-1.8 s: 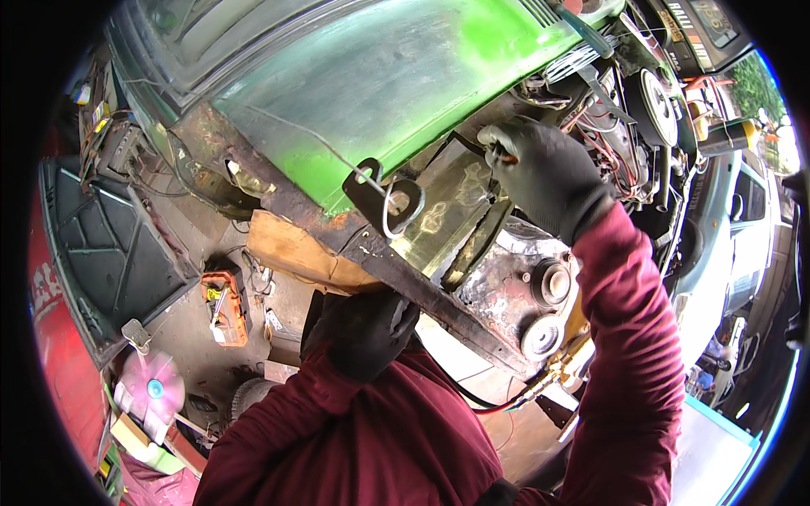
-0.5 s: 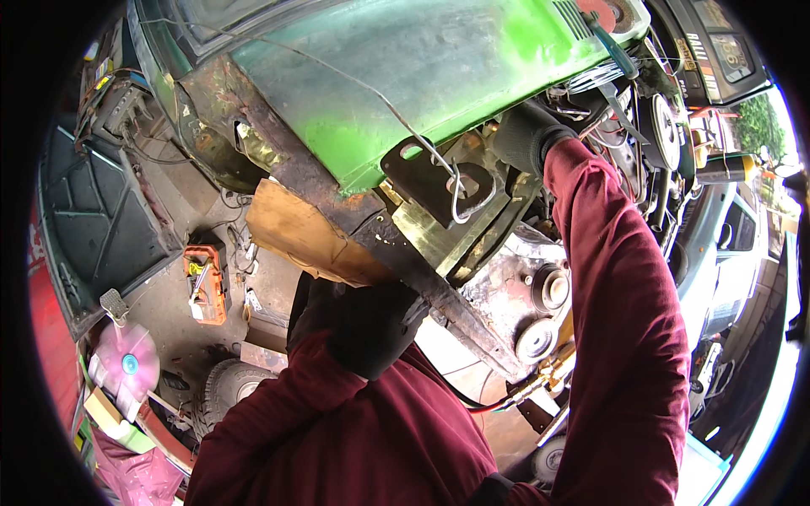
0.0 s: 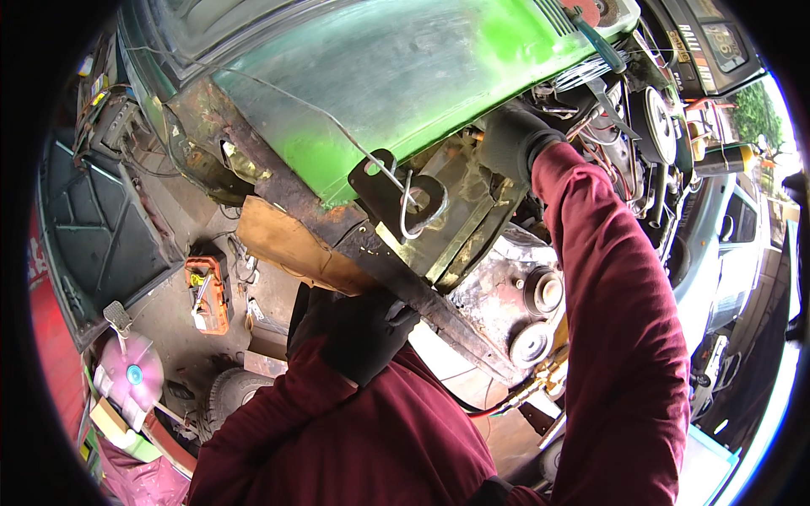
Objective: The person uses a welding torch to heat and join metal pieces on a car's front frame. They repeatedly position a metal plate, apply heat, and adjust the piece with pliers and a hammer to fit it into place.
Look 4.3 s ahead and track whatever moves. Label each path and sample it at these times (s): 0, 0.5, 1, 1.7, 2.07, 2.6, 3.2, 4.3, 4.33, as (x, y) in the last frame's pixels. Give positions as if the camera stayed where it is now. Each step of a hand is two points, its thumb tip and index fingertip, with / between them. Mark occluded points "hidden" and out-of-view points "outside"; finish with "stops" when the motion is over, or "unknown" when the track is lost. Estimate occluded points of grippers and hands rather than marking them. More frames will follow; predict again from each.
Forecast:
left hand: (419, 316)/(405, 305) (418, 313)/(404, 306) (407, 318)/(403, 314) (405, 316)/(402, 303) (403, 319)/(404, 301) (411, 327)/(411, 306) (397, 333)/(398, 309) (404, 330)/(410, 308) (405, 330)/(411, 308)
right hand: (485, 144)/(480, 127) (490, 147)/(486, 128) (540, 177)/(531, 146) (466, 335)/(479, 299) (463, 334)/(482, 301) (465, 343)/(482, 300) (459, 339)/(481, 301) (470, 342)/(485, 301) (471, 342)/(485, 301)

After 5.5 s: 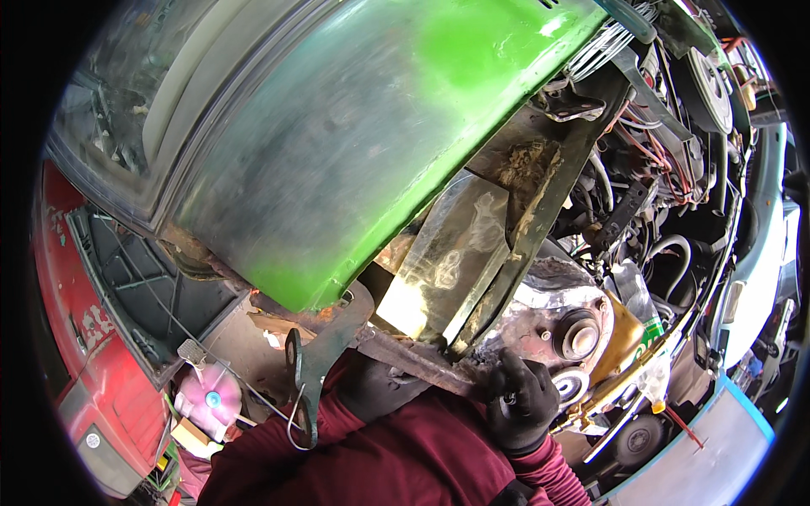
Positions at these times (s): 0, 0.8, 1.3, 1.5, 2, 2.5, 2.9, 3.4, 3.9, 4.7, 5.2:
left hand: (430, 378)/(436, 358) (428, 376)/(427, 353) (423, 376)/(420, 353) (423, 376)/(421, 355) (426, 377)/(425, 359) (428, 377)/(427, 355) (424, 376)/(421, 353) (425, 375)/(423, 353) (424, 377)/(422, 355) (423, 375)/(423, 354) (415, 349)/(414, 343)

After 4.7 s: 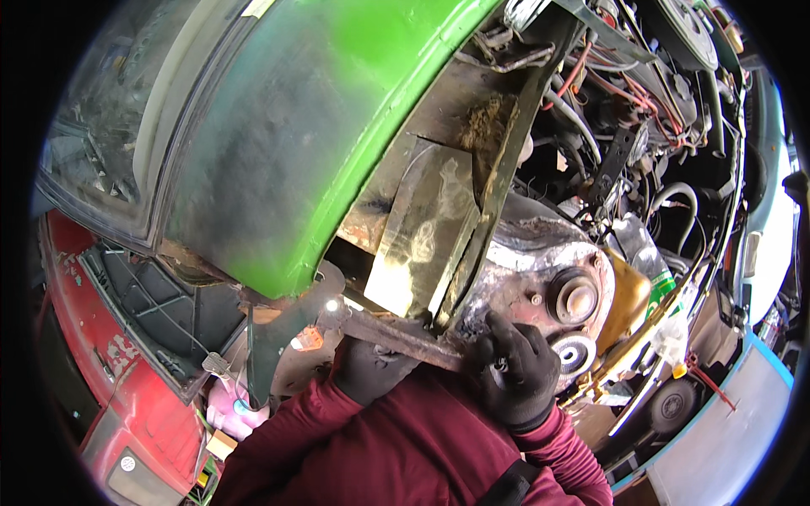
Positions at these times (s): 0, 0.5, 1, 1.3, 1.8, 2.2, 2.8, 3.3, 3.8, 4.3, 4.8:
orange lighter: hidden hidden hidden (601, 357) (590, 348) (580, 342) (567, 331) stops
left hand: (422, 355)/(419, 333) (411, 329)/(410, 323) (415, 310)/(413, 306) (414, 300)/(416, 302) (431, 304)/(423, 301) (443, 309)/(439, 296) (439, 328)/(430, 313) (397, 295)/(394, 307) (371, 301)/(369, 310) (377, 312)/(372, 319) (378, 315)/(370, 320)
right hand: (485, 352)/(495, 315) (480, 349)/(492, 310) (578, 343)/(597, 314) (589, 348)/(603, 321) (554, 313)/(552, 288) (557, 327)/(555, 301) (476, 341)/(482, 319) (614, 403)/(634, 396) (600, 382)/(617, 375) (590, 390)/(610, 382) (580, 395)/(606, 385)

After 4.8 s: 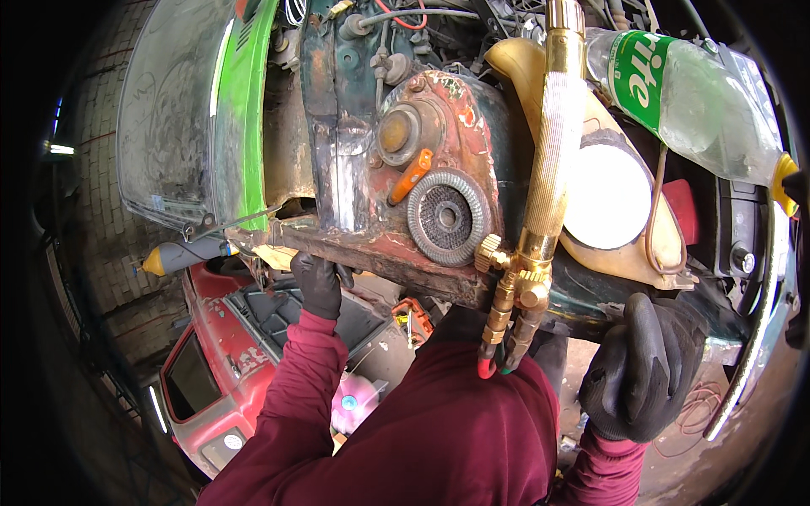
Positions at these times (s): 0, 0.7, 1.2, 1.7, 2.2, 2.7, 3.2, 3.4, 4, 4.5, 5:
shiny sheet metal plate: (324, 167) (324, 167) (324, 167) (324, 167) (324, 167) (324, 167) (324, 167) (324, 167) (324, 167) (324, 167) (346, 159)
left hand: (326, 242)/(344, 258) (335, 244)/(349, 257) (352, 244)/(358, 255) (375, 244)/(381, 242) (393, 255)/(397, 242) (377, 263)/(378, 247) (380, 261)/(384, 249) (381, 256)/(386, 246) (365, 256)/(380, 236) (368, 255)/(384, 237) (362, 289)/(367, 253)
right hand: (610, 340)/(628, 298) (630, 326)/(643, 291) (658, 310)/(671, 272) (712, 277)/(724, 246) (751, 268)/(759, 249) (766, 265)/(764, 247) (758, 260)/(759, 240) (766, 266)/(771, 240) (323, 181)/(307, 114) (360, 160)/(323, 102) (380, 161)/(358, 103)

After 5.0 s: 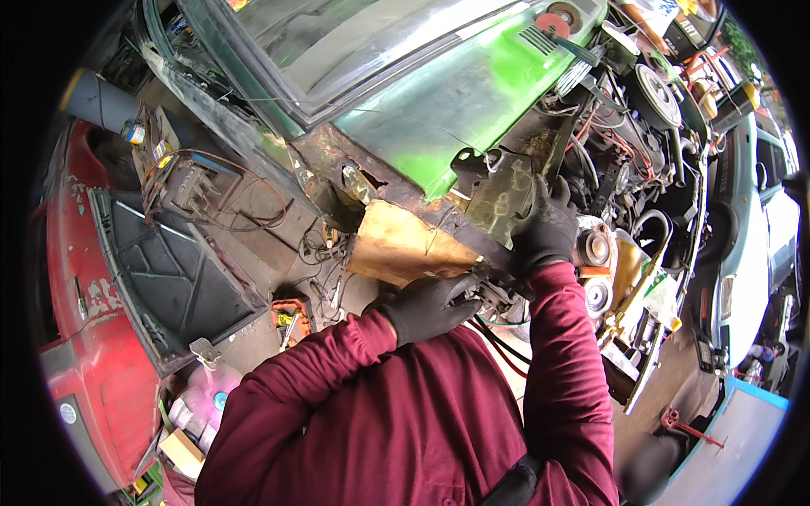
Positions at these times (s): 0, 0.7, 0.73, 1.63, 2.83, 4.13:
shiny sheet metal plate: (502, 199) (504, 200) (504, 199) (505, 183) (496, 175) (489, 190)
left hand: (476, 306)/(479, 277) (463, 313)/(465, 289) (476, 310)/(481, 285) (526, 249)/(506, 226) (491, 216)/(475, 198) (497, 173)/(486, 171)
right hand: (514, 218)/(538, 177) (514, 222)/(535, 188) (514, 221)/(536, 187) (517, 190)/(527, 182) (545, 265)/(556, 243) (541, 270)/(552, 247)

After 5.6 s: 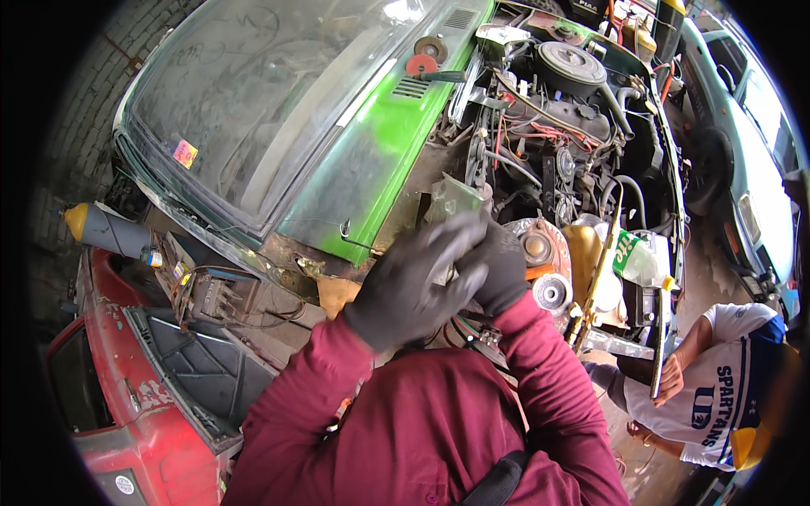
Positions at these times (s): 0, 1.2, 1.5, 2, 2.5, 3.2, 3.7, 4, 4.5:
shiny sheet metal plate: (453, 202) (452, 107) (410, 90) (401, 94) stops
left hand: (467, 266)/(473, 227) (397, 347)/(397, 328) (378, 351)/(378, 335) (369, 339)/(370, 327) (362, 301)/(353, 279) (369, 289)/(358, 281) (370, 288)/(358, 283) (369, 298)/(365, 292) (374, 295)/(381, 294)
right hand: (455, 233)/(461, 226) (467, 134)/(457, 145) (410, 113)/(403, 130) (405, 128)/(422, 154) (402, 295)/(403, 302) (375, 311)/(379, 299) (378, 308)/(374, 304) (379, 305)/(376, 306) (378, 313)/(381, 310)

